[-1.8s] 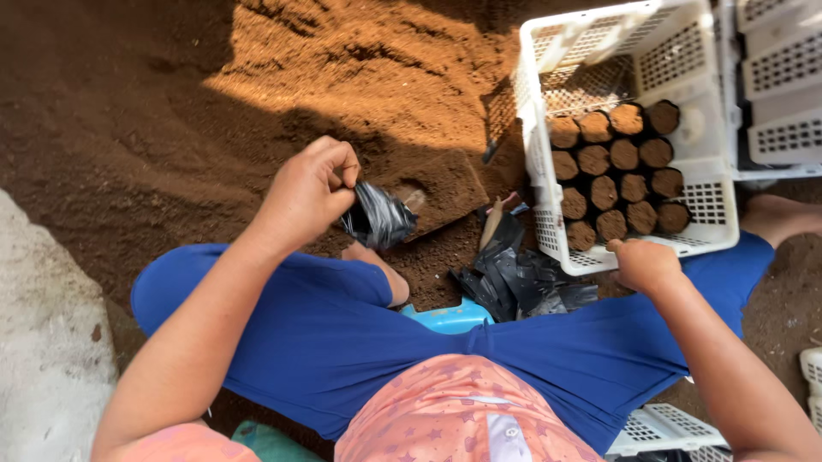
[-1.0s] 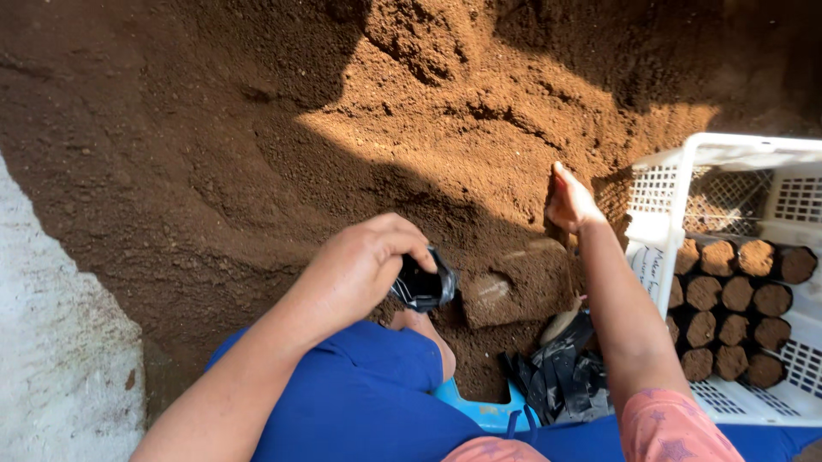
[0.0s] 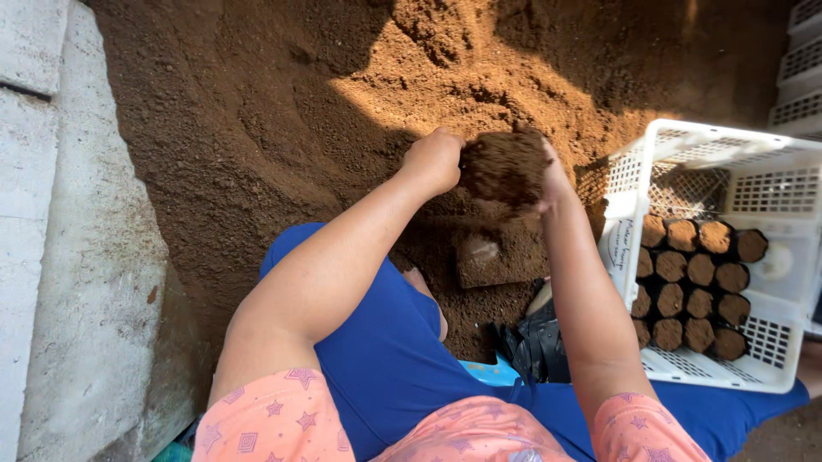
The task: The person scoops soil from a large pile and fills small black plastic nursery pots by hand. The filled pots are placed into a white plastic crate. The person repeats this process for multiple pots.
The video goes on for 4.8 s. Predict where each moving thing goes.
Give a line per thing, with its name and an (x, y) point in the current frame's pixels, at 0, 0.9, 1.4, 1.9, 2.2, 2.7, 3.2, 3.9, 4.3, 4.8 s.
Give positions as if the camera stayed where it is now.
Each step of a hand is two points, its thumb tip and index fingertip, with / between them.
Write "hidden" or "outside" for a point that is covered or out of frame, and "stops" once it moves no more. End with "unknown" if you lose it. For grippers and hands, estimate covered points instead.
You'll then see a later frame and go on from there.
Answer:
black plastic nursery pot: (465, 164) (498, 167) (472, 175) (498, 240) (514, 267) (512, 268) (507, 262) (547, 268) (566, 272) (555, 269)
left hand: (446, 170)/(457, 148) (496, 145)/(493, 152) (446, 181)/(465, 171) (473, 246)/(501, 233) (498, 272)/(522, 259) (501, 278)/(513, 261) (497, 227)/(501, 217) (500, 228)/(549, 255) (504, 239)/(553, 240) (499, 228)/(557, 249)
right hand: (542, 140)/(514, 146) (512, 191)/(512, 181) (507, 171)/(525, 158) (496, 186)/(497, 184) (592, 208)/(567, 205) (540, 245)/(547, 230) (523, 269)/(537, 279) (575, 282)/(571, 281) (575, 282)/(575, 271) (566, 295)/(564, 279)

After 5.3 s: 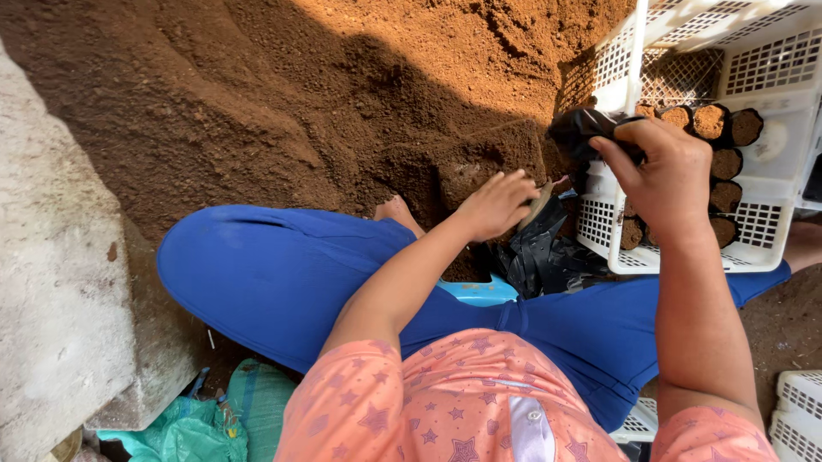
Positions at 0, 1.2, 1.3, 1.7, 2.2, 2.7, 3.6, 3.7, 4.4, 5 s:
black plastic nursery pot: (587, 131) (495, 196) (495, 196) (529, 178) (505, 163) (512, 158) (495, 152) (493, 153) (494, 152) (496, 148)
left hand: (534, 203)/(536, 185) (460, 83)/(442, 97) (470, 76)/(457, 89) (531, 185)/(536, 175) (487, 166)/(514, 146) (494, 158)/(505, 139) (479, 162)/(487, 140) (479, 163)/(485, 143) (480, 164)/(489, 126) (482, 170)/(491, 126)
right hand: (599, 138)/(618, 140) (472, 86)/(464, 104) (487, 79)/(470, 97) (622, 98)/(587, 90) (626, 107)/(583, 94) (590, 80)/(560, 76) (522, 179)/(520, 150) (504, 183)/(516, 159) (505, 187)/(496, 158) (509, 185)/(507, 168)

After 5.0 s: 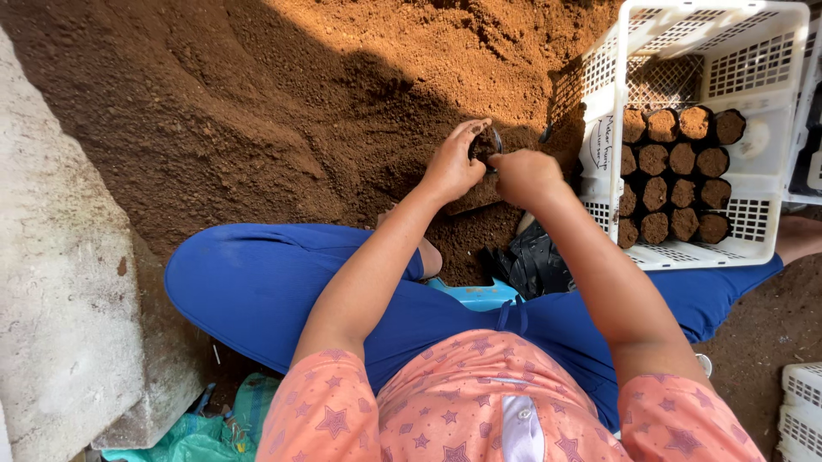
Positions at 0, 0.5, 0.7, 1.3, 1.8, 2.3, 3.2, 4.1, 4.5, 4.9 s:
black plastic nursery pot: (485, 148) (490, 153) (496, 147) (480, 160) (487, 158) (499, 160) (482, 167) (498, 160) (492, 167) (516, 149)
left hand: (473, 168)/(479, 127) (479, 143)/(470, 145) (478, 145)/(472, 150) (464, 154)/(452, 166) (476, 129)/(465, 130) (486, 169)/(486, 152) (482, 163)/(462, 171) (479, 161)/(465, 159) (479, 161)/(469, 163) (480, 124)/(490, 116)
right hand: (500, 183)/(497, 166) (503, 146)/(513, 162) (519, 145)/(527, 161) (505, 89)/(519, 105) (443, 121)/(441, 111) (542, 69)/(524, 89) (494, 166)/(496, 161) (524, 154)/(530, 166) (516, 164)/(520, 169) (562, 133)/(544, 142)

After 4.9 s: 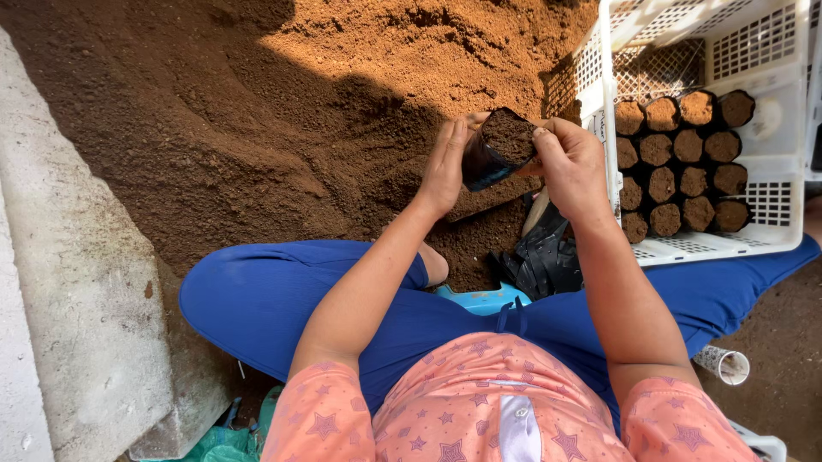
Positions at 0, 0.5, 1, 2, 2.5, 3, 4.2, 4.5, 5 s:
black plastic nursery pot: (497, 148) (511, 168) (597, 148) (649, 57) (639, 70) stops
black plastic nursery pot: hidden hidden hidden hidden hidden (559, 212) (571, 188) (559, 178) (543, 140)
left hand: (459, 127)/(474, 118) (481, 129)/(517, 142) (559, 130)/(574, 116) (579, 106)/(583, 106) (579, 121)/(570, 130) (537, 168)/(534, 161) (570, 155)/(560, 160) (554, 152)/(538, 142) (543, 144)/(507, 129)
right hand: (539, 129)/(524, 139) (540, 126)/(513, 90) (585, 156)/(595, 116) (630, 89)/(642, 21) (630, 129)/(625, 131) (569, 200)/(572, 188) (585, 150)/(590, 158) (579, 162)/(598, 161) (560, 140)/(592, 126)

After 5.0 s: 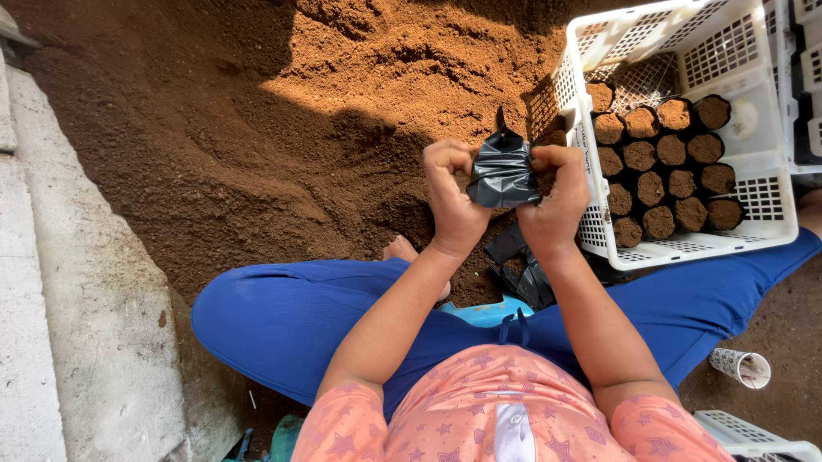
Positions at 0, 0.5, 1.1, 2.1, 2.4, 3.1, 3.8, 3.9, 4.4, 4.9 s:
black plastic nursery pot: (502, 169) (492, 168) (478, 157) (472, 155) (468, 155) (400, 191) (338, 141) (336, 146) (363, 148) (385, 121)
left hand: (503, 173)/(467, 163) (485, 168)/(457, 167) (477, 155)/(474, 154) (456, 163)/(442, 171) (449, 164)/(435, 172) (385, 190)/(383, 181) (321, 146)/(327, 130) (322, 148)/(328, 135) (348, 157)/(354, 152) (371, 150)/(381, 128)
right hand: (519, 169)/(542, 154) (502, 163)/(526, 172) (491, 174)/(503, 170) (493, 153)/(510, 163) (484, 150)/(502, 166) (499, 125)/(499, 128) (445, 99)/(461, 116) (432, 96)/(448, 109) (438, 93)/(445, 109) (450, 103)/(421, 115)

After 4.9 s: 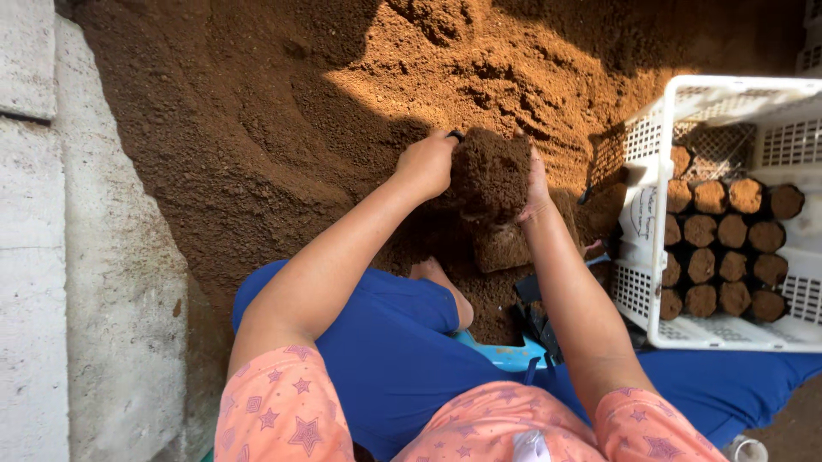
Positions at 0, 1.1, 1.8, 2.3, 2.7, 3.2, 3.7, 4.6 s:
black plastic nursery pot: (455, 139) (481, 171) (473, 171) (494, 207) (532, 247) (529, 248) (541, 262) (533, 242)
left hand: (433, 166)/(447, 144) (479, 177)/(485, 155) (450, 171)/(470, 157) (472, 204)/(492, 192) (514, 246)/(540, 229) (537, 232)/(539, 230) (547, 255)/(550, 250) (522, 244)/(528, 213)
right hand: (532, 139)/(492, 141) (489, 214)/(482, 196) (495, 195)/(513, 174) (467, 185)/(467, 184) (575, 186)/(568, 185) (615, 216)/(606, 215) (630, 228)/(620, 225) (592, 192)/(577, 201)

